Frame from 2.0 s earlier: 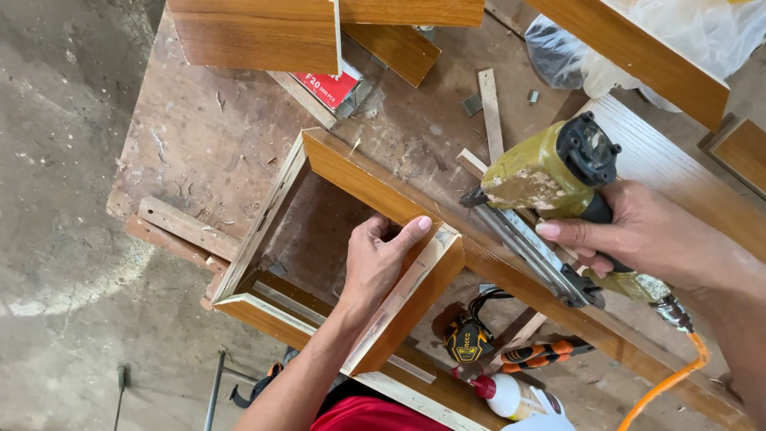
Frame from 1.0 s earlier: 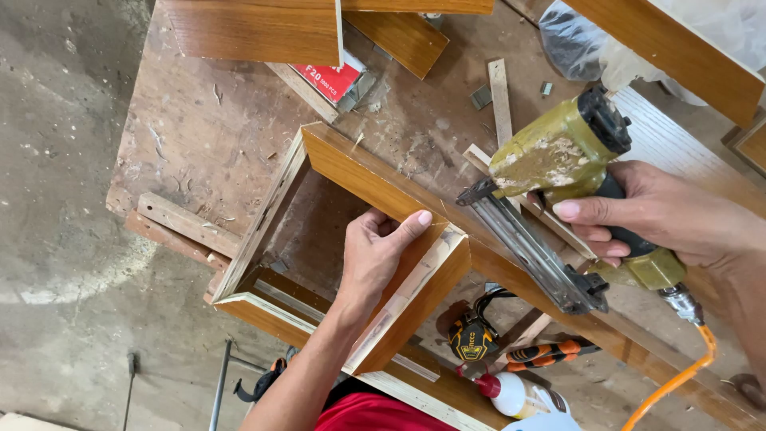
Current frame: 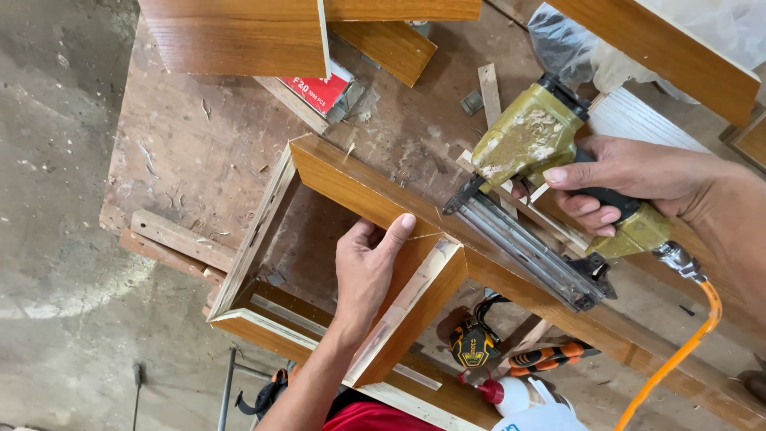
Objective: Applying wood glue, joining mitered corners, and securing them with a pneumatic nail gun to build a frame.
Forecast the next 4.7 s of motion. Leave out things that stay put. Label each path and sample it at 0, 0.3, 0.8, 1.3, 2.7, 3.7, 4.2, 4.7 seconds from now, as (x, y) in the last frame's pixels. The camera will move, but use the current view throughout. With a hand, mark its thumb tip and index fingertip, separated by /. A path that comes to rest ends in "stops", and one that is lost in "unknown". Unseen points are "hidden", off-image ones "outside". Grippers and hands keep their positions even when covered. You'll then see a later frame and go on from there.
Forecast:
olive-green pneumatic nail gun: (548, 186) (542, 185) (540, 190) (538, 193) (524, 191) (518, 185) stops
left hand: (408, 219)/(410, 217) (410, 226)/(409, 226) (417, 236)/(414, 235) (418, 242)/(414, 239) (415, 249)/(409, 246) (411, 250)/(404, 247) stops
right hand: (548, 176)/(563, 184) (550, 173)/(568, 192) (540, 180)/(537, 203) (540, 186)/(527, 205) (516, 185)/(517, 205) (509, 184)/(517, 199) (508, 183)/(502, 203) (507, 182)/(514, 203)

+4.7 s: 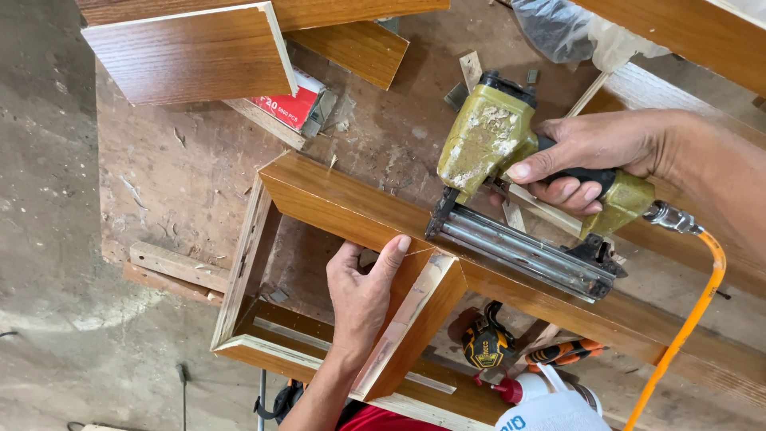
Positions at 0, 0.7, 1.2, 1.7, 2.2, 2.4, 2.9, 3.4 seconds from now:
olive-green pneumatic nail gun: (522, 177) (541, 176) (556, 180) (549, 178) (544, 171) (536, 175) (530, 180) (525, 180)
left hand: (402, 242)/(399, 235) (426, 240)/(407, 227) (422, 245)/(416, 234) (384, 217)/(385, 213) (392, 215)/(384, 205) (390, 223)/(383, 213) (392, 234)/(384, 225) (389, 230)/(381, 222)
right hand: (508, 177)/(518, 199) (538, 163)/(542, 185) (549, 174)/(542, 191) (542, 173)/(537, 192) (535, 166)/(532, 187) (529, 168)/(524, 194) (522, 175)/(543, 194) (518, 176)/(531, 192)

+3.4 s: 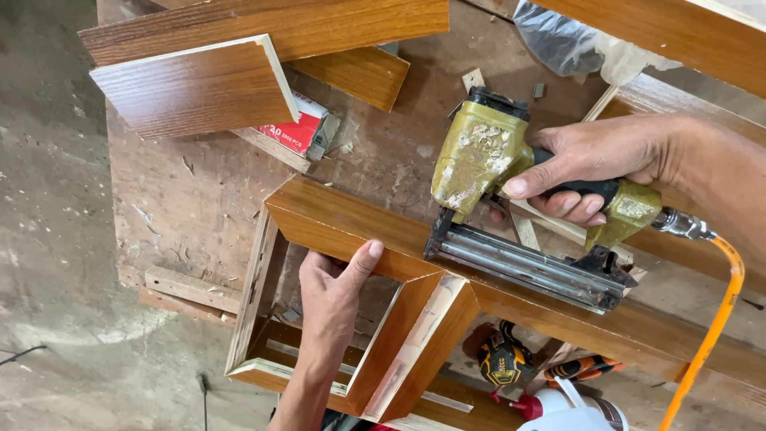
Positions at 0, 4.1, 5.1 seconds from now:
olive-green pneumatic nail gun: (517, 195) (115, 372) (190, 265)
right hand: (508, 193)/(523, 207) (90, 361)/(111, 359) (156, 245)/(173, 260)

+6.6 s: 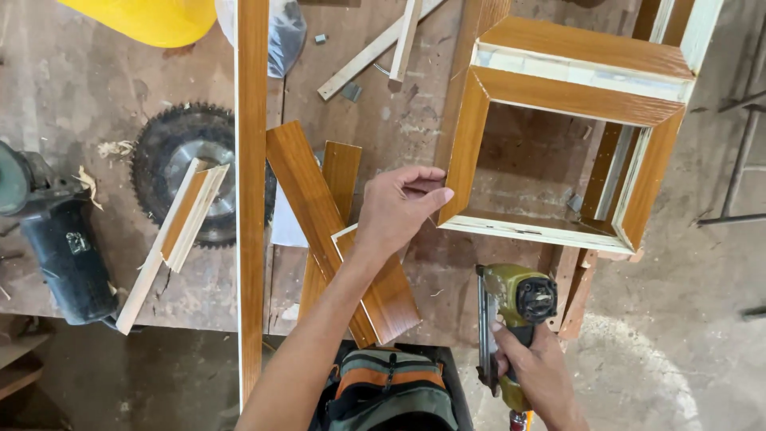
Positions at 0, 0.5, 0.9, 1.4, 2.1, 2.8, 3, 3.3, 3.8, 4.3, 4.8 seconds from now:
olive-green pneumatic nail gun: (515, 321) (515, 319) (512, 324) (515, 320) (475, 312) (381, 278) (371, 264) (367, 258) (361, 252) (345, 259) (539, 310)
left hand: (448, 192)/(442, 173) (481, 196)/(448, 124) (477, 202)/(444, 130) (458, 215)/(443, 157) (489, 351)/(484, 328) (378, 272)/(382, 279) (370, 259)/(374, 268) (370, 247)/(371, 260) (369, 244)/(369, 261) (356, 263)/(365, 270) (482, 359)/(477, 284)
right hand: (495, 325)/(501, 331) (498, 324)/(504, 337) (496, 328)/(502, 337) (500, 324)/(507, 337) (481, 355)/(519, 299) (476, 135)/(478, 111) (448, 133)/(459, 126) (442, 130)/(466, 136) (444, 130)/(469, 143) (444, 179)/(451, 169) (502, 355)/(518, 317)

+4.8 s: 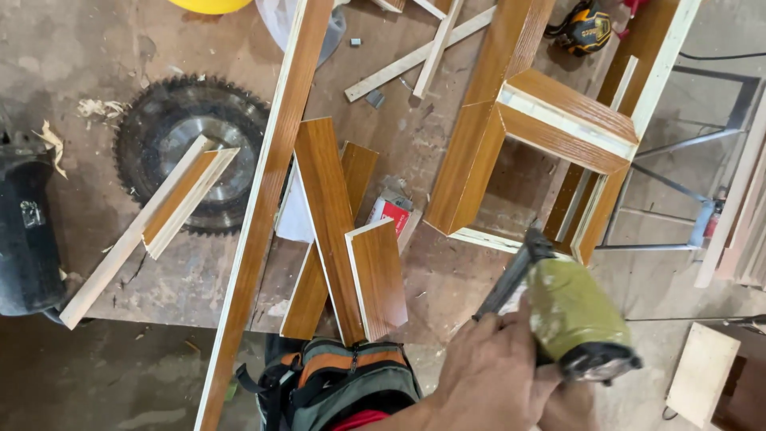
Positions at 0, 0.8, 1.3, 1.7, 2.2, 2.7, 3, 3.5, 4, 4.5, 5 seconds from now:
olive-green pneumatic nail gun: (563, 317) (536, 278) (532, 275) (531, 273) (531, 273) (530, 270) (528, 266) (563, 349) (582, 331) (596, 291) (572, 195)
left hand: (545, 370)/(519, 300) (495, 202)/(473, 112) (488, 202)/(472, 116) (490, 201)/(471, 115) (487, 199)/(470, 113) (488, 200)/(468, 112) (487, 195)/(465, 108) (468, 214)/(440, 151) (468, 200)/(459, 168) (487, 185)/(472, 152) (491, 184)/(473, 146)
right hand: (516, 363)/(523, 325) (515, 292)/(517, 296) (508, 287)/(509, 287) (509, 284)/(509, 282) (506, 282)/(507, 281) (505, 282)/(511, 285) (502, 277)/(509, 276) (535, 359)/(538, 354) (556, 339)/(560, 325) (569, 301)/(569, 304) (547, 202)/(553, 199)

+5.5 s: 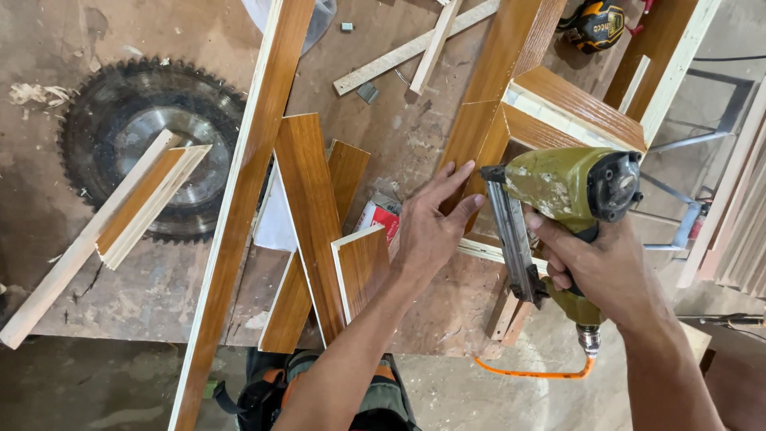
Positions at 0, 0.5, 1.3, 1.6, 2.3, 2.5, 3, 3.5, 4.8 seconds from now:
olive-green pneumatic nail gun: (560, 213) (560, 210) (558, 309) (464, 361) (441, 304) (439, 300) (407, 307) stops
long wood-veneer trim strip: (247, 189) (247, 189) (247, 189) (247, 189) (247, 189) (247, 189) (207, 64) outside (105, 340)
left hand: (482, 203)/(471, 166) (481, 199)/(440, 155) (476, 201)/(456, 158) (445, 193)/(435, 155) (445, 188)/(425, 148) (422, 193)/(404, 153) (174, 288)/(113, 256) (135, 229)/(72, 185) (62, 355)/(101, 298)
right hand: (532, 217)/(540, 219) (526, 217)/(533, 225) (547, 345)/(545, 338) (451, 398)/(474, 353) (414, 333)/(447, 295) (415, 339)/(444, 300) (405, 353)/(424, 317) (355, 365)/(373, 328) (471, 265)/(449, 255)

